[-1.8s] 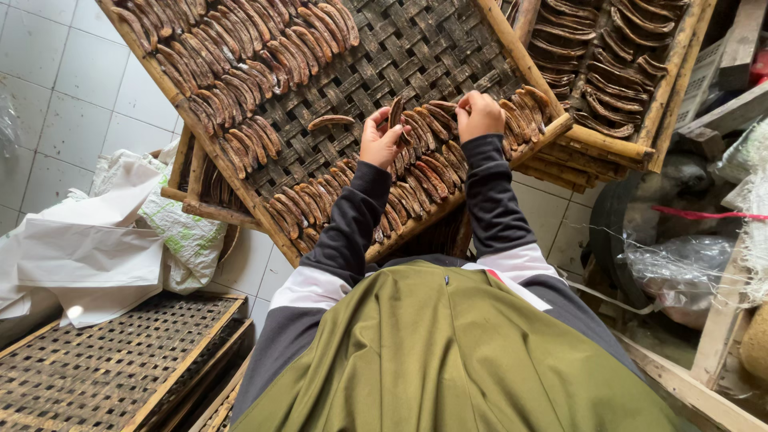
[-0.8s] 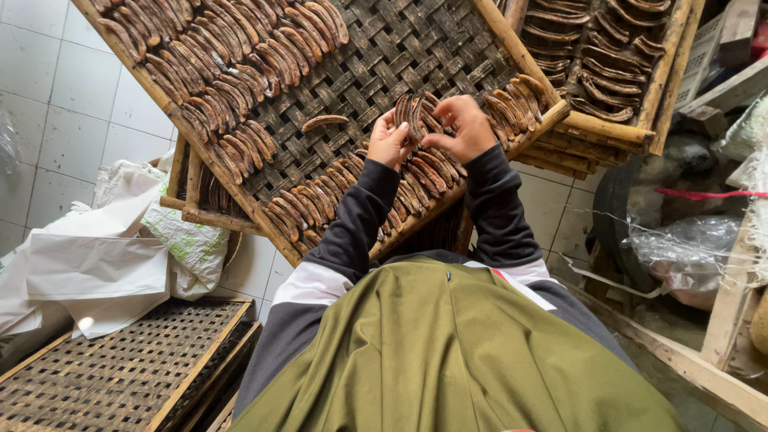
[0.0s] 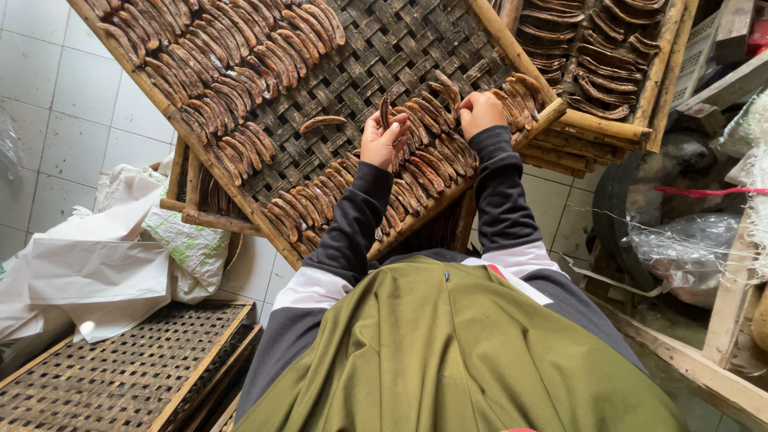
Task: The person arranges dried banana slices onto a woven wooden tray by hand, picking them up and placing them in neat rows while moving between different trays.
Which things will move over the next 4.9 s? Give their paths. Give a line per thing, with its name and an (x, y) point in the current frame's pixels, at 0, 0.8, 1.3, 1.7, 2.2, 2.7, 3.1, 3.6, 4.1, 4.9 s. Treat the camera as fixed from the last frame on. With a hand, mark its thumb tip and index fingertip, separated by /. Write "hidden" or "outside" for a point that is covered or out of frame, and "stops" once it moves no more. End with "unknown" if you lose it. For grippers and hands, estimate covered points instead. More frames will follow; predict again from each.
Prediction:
curved dried banana slice: (322, 121) (322, 121) (322, 121) (331, 126) (383, 119) (465, 70) (459, 79) hidden hidden hidden
handful of dried banana slices: (245, 148) (245, 148) (245, 148) (245, 148) (245, 148) (245, 148) (242, 145) (244, 139) (246, 137) (330, 127)
left hand: (395, 124)/(390, 110) (387, 122)/(396, 109) (401, 133)/(386, 107) (321, 125)/(323, 108) (382, 122)/(378, 101) (268, 127)/(245, 116) (255, 151)/(217, 153) (270, 140)/(220, 144) (258, 149)/(216, 125) (323, 124)/(310, 120)
right hand: (464, 109)/(465, 107) (453, 103)/(460, 95) (433, 105)/(434, 94) (454, 83)/(456, 77) (452, 84)/(463, 79) (481, 76)/(482, 71) (474, 95)/(476, 90) (478, 99)/(485, 93) (484, 104)/(491, 98) (400, 136)/(403, 114)

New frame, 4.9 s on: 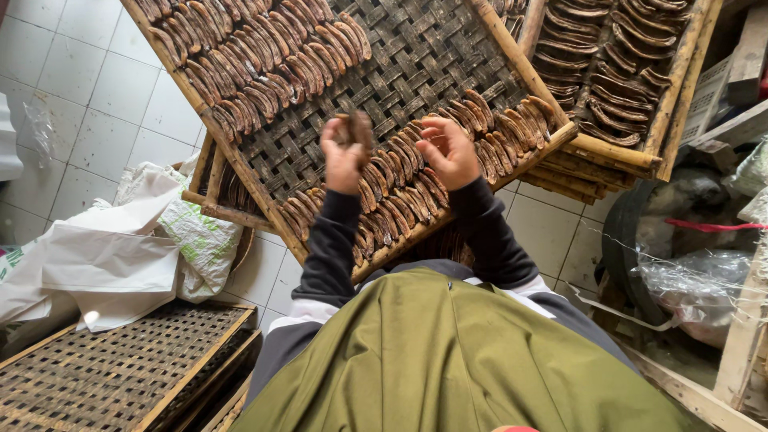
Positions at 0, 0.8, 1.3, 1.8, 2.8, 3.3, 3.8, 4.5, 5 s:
handful of dried banana slices: (353, 132) (395, 151) (392, 148) (396, 148) (412, 145) (403, 147) (408, 151) (409, 149) (411, 156)
brown dried banana slice: hidden hidden hidden (459, 95) (487, 95) hidden hidden hidden hidden
left hand: (346, 129)/(334, 126) (402, 155)/(389, 144) (403, 154)/(383, 139) (413, 163)/(385, 137) (424, 158)/(403, 134) (402, 154)/(395, 133) (420, 158)/(406, 134) (412, 159)/(401, 132) (433, 163)/(406, 137)
right hand: (420, 142)/(424, 123) (416, 173)/(403, 143) (410, 171)/(412, 152) (478, 104)/(475, 101) (430, 166)/(434, 140) (502, 92)/(506, 82) (482, 101)/(497, 95) (516, 82)/(515, 75) (476, 114)/(492, 103)

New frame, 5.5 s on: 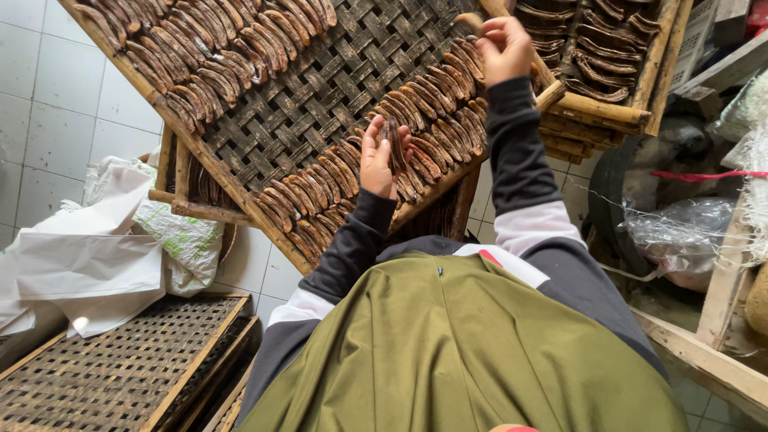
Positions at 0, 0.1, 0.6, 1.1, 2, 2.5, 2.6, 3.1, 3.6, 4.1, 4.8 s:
curved golden dried banana slice: (472, 22) (488, 19) (492, 39) (490, 41) (490, 41) (490, 41) hidden hidden hidden hidden hidden
orange-brown dried banana slice: hidden hidden hidden hidden (377, 147) (352, 154) (354, 156) (375, 210) (317, 289) (260, 256) (251, 172)
left hand: (384, 139)/(380, 117) (387, 139)/(378, 115) (413, 144)/(401, 124) (389, 131)/(387, 124) (371, 144)/(362, 131) (347, 150)/(343, 137) (347, 153)/(345, 143) (371, 216)/(366, 202) (297, 310)/(290, 296) (213, 271)/(207, 260) (224, 161)/(220, 158)
right hand: (483, 38)/(483, 27) (498, 33)/(502, 23) (498, 52)/(507, 40) (414, 164)/(413, 144) (516, 34)/(518, 28) (506, 47)/(514, 45) (481, 63)/(488, 57) (383, 235)/(381, 212) (321, 315)/(322, 304) (265, 278)/(263, 269) (237, 188)/(236, 181)

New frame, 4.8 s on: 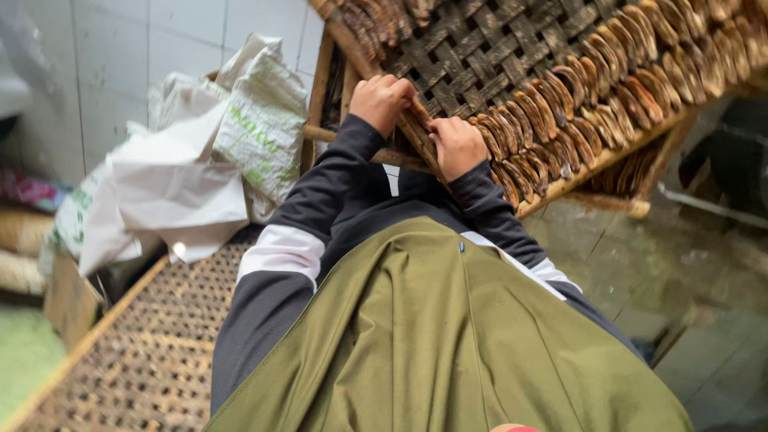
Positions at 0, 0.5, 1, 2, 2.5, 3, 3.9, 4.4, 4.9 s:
brown dried banana slice: hidden hidden (357, 40) (423, 73) (434, 112) (432, 111) hidden hidden hidden
small bunch of dried banana slices: hidden hidden hidden hidden (368, 19) (368, 19) (365, 19) (422, 46) (463, 101)
left hand: (409, 100)/(407, 97) (400, 101)/(401, 74) (350, 20)/outside (401, 65)/(400, 53) (422, 101)/(426, 91) (419, 90)/(424, 84) (353, 11)/outside (405, 47)/(418, 18) (439, 92)/(444, 76)
right hand: (431, 135)/(433, 127) (429, 132)/(430, 127) (362, 53)/(384, 47) (438, 91)/(447, 87) (443, 132)/(452, 123) (444, 123)/(451, 120) (365, 39)/(387, 25) (439, 66)/(446, 52) (490, 111)/(495, 110)

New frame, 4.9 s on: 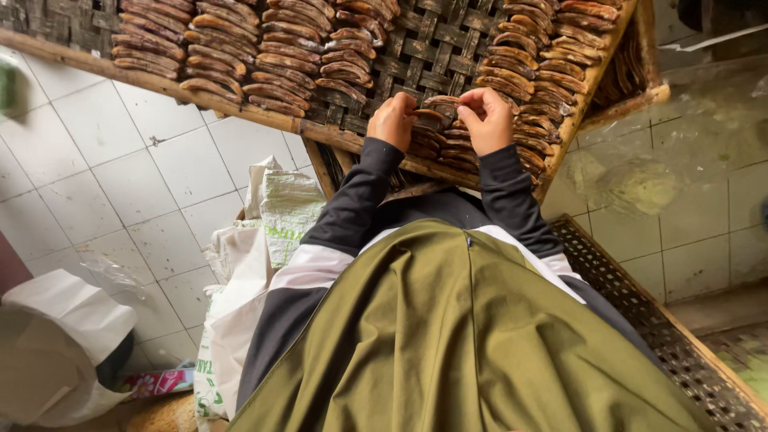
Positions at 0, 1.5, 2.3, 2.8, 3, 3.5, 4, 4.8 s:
small bunch of dried banana slices: (436, 112) (426, 126) (426, 126) (426, 126) (426, 126) (426, 126) (426, 126) hidden
small bunch of dried banana slices: (343, 82) (341, 73) (394, 81) (435, 91) (437, 91) (438, 80) (438, 83) (441, 87)
left hand: (413, 118)/(409, 105) (329, 81)/(320, 59) (378, 82)/(372, 68) (420, 97)/(419, 74) (419, 95)/(419, 76) (415, 94)/(410, 77) (418, 98)/(410, 80) (334, 61)/(328, 31)
right hand: (462, 104)/(466, 100) (356, 97)/(366, 68) (408, 90)/(407, 76) (450, 108)/(453, 90) (451, 102)/(454, 95) (459, 86)/(460, 77) (459, 88)/(462, 83) (360, 58)/(376, 36)

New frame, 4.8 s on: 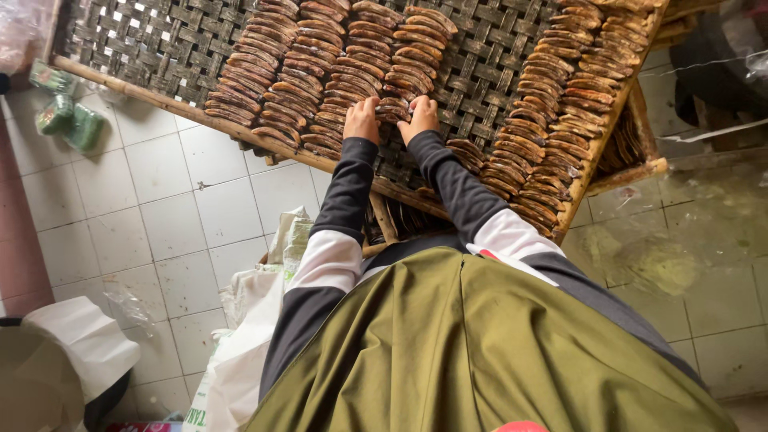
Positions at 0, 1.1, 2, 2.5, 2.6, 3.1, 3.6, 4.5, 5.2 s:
small bunch of dried banana slices: (392, 110) (423, 125) (474, 133) (474, 133) (475, 132) (475, 132) hidden hidden hidden
dark curved dried banana slice: hidden hidden (415, 130) (421, 128) (421, 132) (476, 121) hidden hidden hidden
reddish dried banana slice: hidden (401, 104) (401, 104) (401, 104) (401, 104) (401, 102) (438, 103) (481, 113) (484, 112)
left hand: (378, 122)/(377, 99) (408, 133)/(406, 115) (462, 134)/(464, 118) (416, 140)/(413, 117) (414, 138)/(414, 119) (436, 106)/(449, 87) (438, 100)/(445, 84) (455, 99)/(450, 81) (398, 83)/(398, 65)
right hand: (400, 122)/(415, 106) (429, 133)/(431, 120) (481, 141)/(489, 131) (487, 139)/(491, 133) (486, 132)/(495, 124) (493, 117)/(494, 114) (471, 113)/(481, 92) (498, 110)/(497, 108) (417, 93)/(434, 85)

